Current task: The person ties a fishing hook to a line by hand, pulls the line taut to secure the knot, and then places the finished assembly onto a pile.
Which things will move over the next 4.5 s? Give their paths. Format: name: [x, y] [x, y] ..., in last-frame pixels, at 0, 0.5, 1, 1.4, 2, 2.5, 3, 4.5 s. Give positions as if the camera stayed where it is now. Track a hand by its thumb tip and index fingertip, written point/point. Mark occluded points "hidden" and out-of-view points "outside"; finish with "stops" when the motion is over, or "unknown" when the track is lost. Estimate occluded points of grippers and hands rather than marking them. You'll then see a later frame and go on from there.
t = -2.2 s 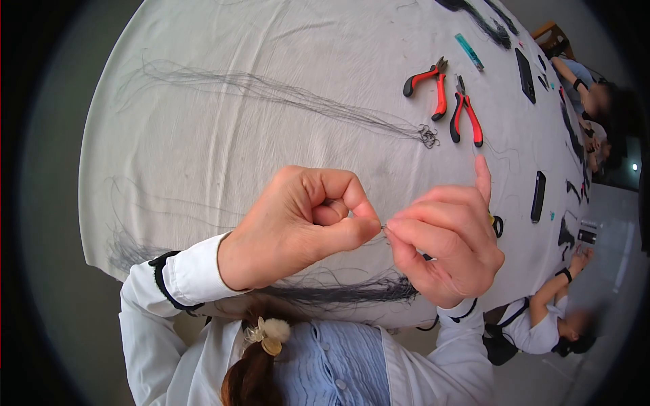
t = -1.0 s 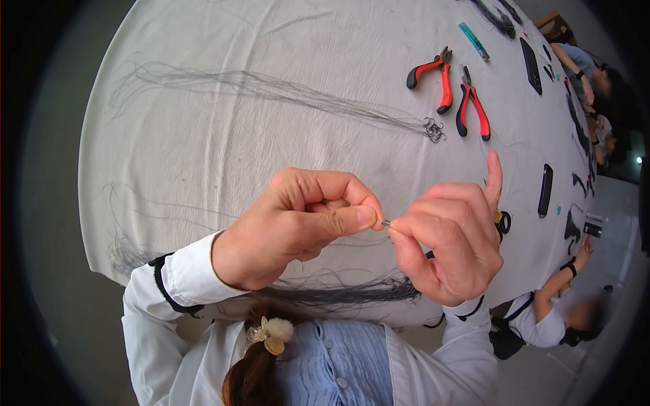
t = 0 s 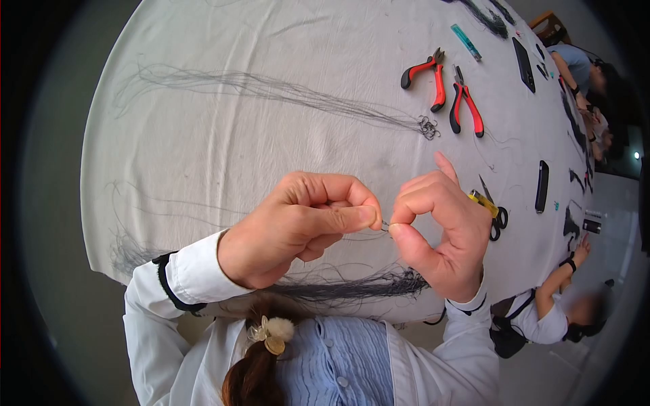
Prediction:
fishing hook with thin line: [386, 225] [385, 219] [399, 219] [388, 224] [391, 227] [405, 220] [395, 230] [391, 232]
left hand: [374, 210]/[374, 223] [370, 203]/[370, 217] [362, 187]/[329, 231] [361, 195]/[314, 209] [370, 198]/[310, 215] [369, 203]/[338, 217] [376, 243]/[377, 223] [368, 240]/[368, 232]
right hand: [403, 230]/[410, 227] [393, 225]/[407, 219] [408, 223]/[422, 221] [402, 233]/[414, 229] [401, 228]/[413, 228] [412, 223]/[425, 225] [405, 229]/[419, 228] [403, 234]/[414, 236]

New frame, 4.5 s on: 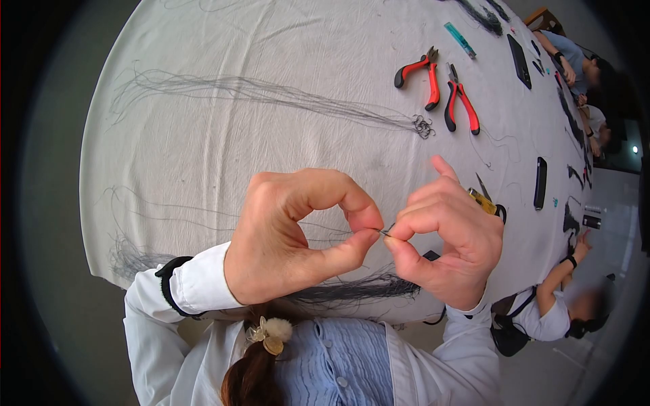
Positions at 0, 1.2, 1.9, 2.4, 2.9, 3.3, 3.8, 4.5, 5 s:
fishing hook with thin line: [384, 232] [380, 239] [377, 245] [378, 251] [390, 236] [382, 238] [378, 245] [392, 234] [389, 238]
left hand: [361, 241]/[361, 232] [351, 245]/[352, 237] [355, 250]/[350, 242] [361, 260]/[361, 257] [368, 249]/[367, 239] [356, 244]/[354, 238] [355, 249]/[355, 243] [368, 248]/[364, 239] [370, 252]/[364, 239]
right hand: [397, 234]/[408, 236] [396, 233]/[403, 240] [397, 244]/[399, 241] [395, 257]/[401, 249] [405, 235]/[417, 235] [395, 239]/[403, 238] [396, 244]/[398, 242] [407, 233]/[422, 236] [403, 236]/[411, 239]

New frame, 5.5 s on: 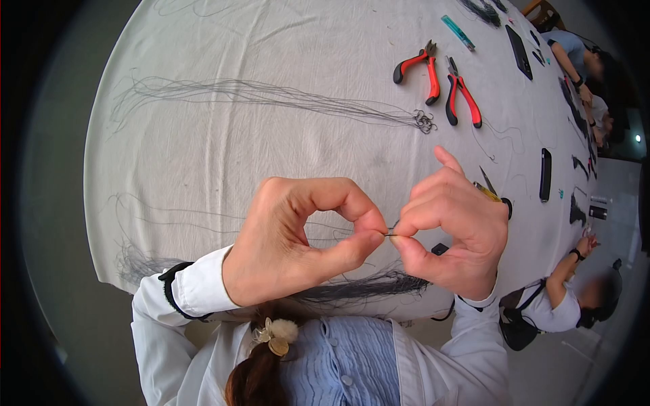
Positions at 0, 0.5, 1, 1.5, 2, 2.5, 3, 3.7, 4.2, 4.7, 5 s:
fishing hook with thin line: [388, 234] [385, 238] [381, 241] [385, 238] [379, 237] [387, 227] [387, 232] [392, 227] [400, 210] [390, 222] [387, 219]
left hand: [369, 242]/[366, 234] [363, 241]/[367, 237] [363, 241]/[364, 243] [366, 237]/[366, 238] [361, 235]/[362, 239] [373, 245]/[368, 229] [371, 238]/[369, 229] [377, 228]/[376, 221] [362, 237]/[354, 226] [379, 252]/[377, 226] [376, 231]/[372, 222]
right hand: [405, 233]/[414, 237] [403, 233]/[404, 234] [398, 242]/[402, 242] [404, 232]/[405, 233] [399, 235]/[398, 235] [404, 225]/[414, 227] [401, 229]/[412, 234] [401, 233]/[415, 232] [411, 213]/[422, 220] [397, 230]/[402, 236] [386, 228]/[390, 241]

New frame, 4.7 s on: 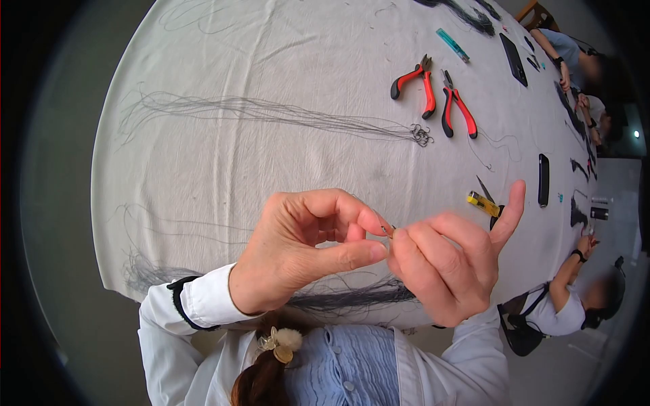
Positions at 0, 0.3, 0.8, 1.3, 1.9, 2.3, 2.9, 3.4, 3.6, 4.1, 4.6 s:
fishing hook with thin line: [388, 230] [385, 228] [379, 230] [380, 233] [382, 232] [380, 241] [383, 235] [374, 242] [369, 245] [377, 229] [371, 230]
left hand: [378, 257]/[376, 234] [375, 239]/[372, 230] [373, 238]/[369, 234] [375, 241]/[366, 240] [371, 244]/[362, 242] [369, 250]/[366, 247] [370, 250]/[370, 238] [357, 253]/[361, 249] [355, 254]/[356, 249] [362, 235]/[361, 229] [370, 242]/[366, 232]
right hand: [394, 237]/[399, 243] [385, 237]/[388, 248] [389, 230]/[398, 234] [394, 235]/[406, 214] [387, 243]/[387, 236] [386, 249]/[392, 244] [390, 242]/[390, 239] [382, 246]/[382, 245] [376, 246]/[380, 244] [390, 228]/[379, 230] [384, 229]/[367, 235]

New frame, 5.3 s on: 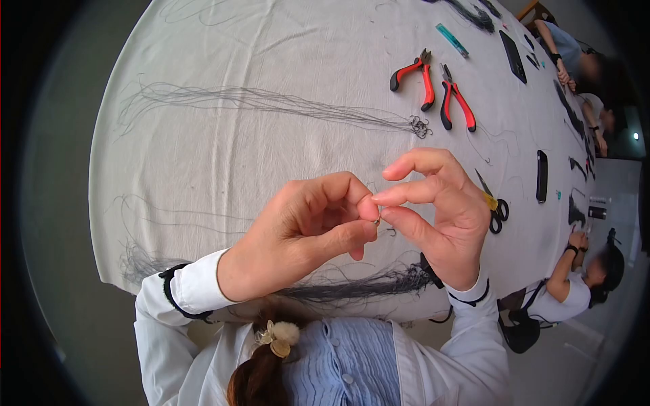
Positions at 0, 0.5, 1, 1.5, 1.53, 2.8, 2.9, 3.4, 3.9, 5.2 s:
fishing hook with thin line: [378, 219] [380, 215] [379, 212] [376, 203] [379, 202] [383, 217] [382, 216] [379, 216] [382, 219] [501, 183]
left hand: [371, 230]/[371, 226] [373, 219]/[371, 216] [370, 215]/[367, 215] [369, 200]/[371, 206] [369, 202]/[369, 206] [349, 220]/[358, 214] [347, 220]/[357, 215] [360, 225]/[355, 221] [355, 222]/[359, 218] [388, 279]/[386, 259]
right hand: [387, 213]/[387, 195] [391, 211]/[390, 204] [390, 215]/[392, 195] [393, 202]/[401, 192] [394, 201]/[402, 192] [394, 218]/[400, 212] [394, 219]/[399, 215] [396, 213]/[401, 214] [386, 225]/[394, 216] [494, 193]/[494, 177]

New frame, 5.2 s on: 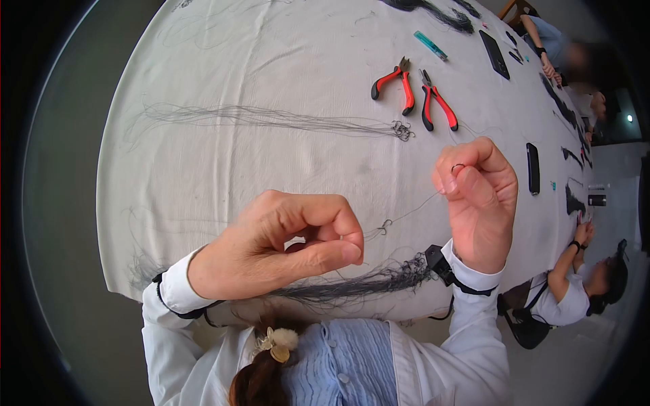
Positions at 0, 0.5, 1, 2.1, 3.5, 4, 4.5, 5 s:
fishing hook with thin line: [457, 171] [486, 175] [465, 140] hidden hidden hidden hidden hidden
fishing hook with thin line: hidden hidden hidden hidden [415, 273] [402, 267] [390, 261] [390, 261]
left hand: [357, 263]/[359, 248] [332, 242]/[336, 245] [73, 162]/[83, 177] [148, 158]/[155, 144] [335, 296]/[325, 296] [294, 282]/[293, 283] [313, 289]/[306, 287] [316, 298]/[313, 298]
right hand: [454, 180]/[453, 166] [491, 176]/[480, 167] [475, 133]/[468, 129] [434, 241]/[438, 241] [429, 276]/[425, 273] [409, 262]/[390, 246] [413, 261]/[392, 246] [405, 275]/[406, 272]

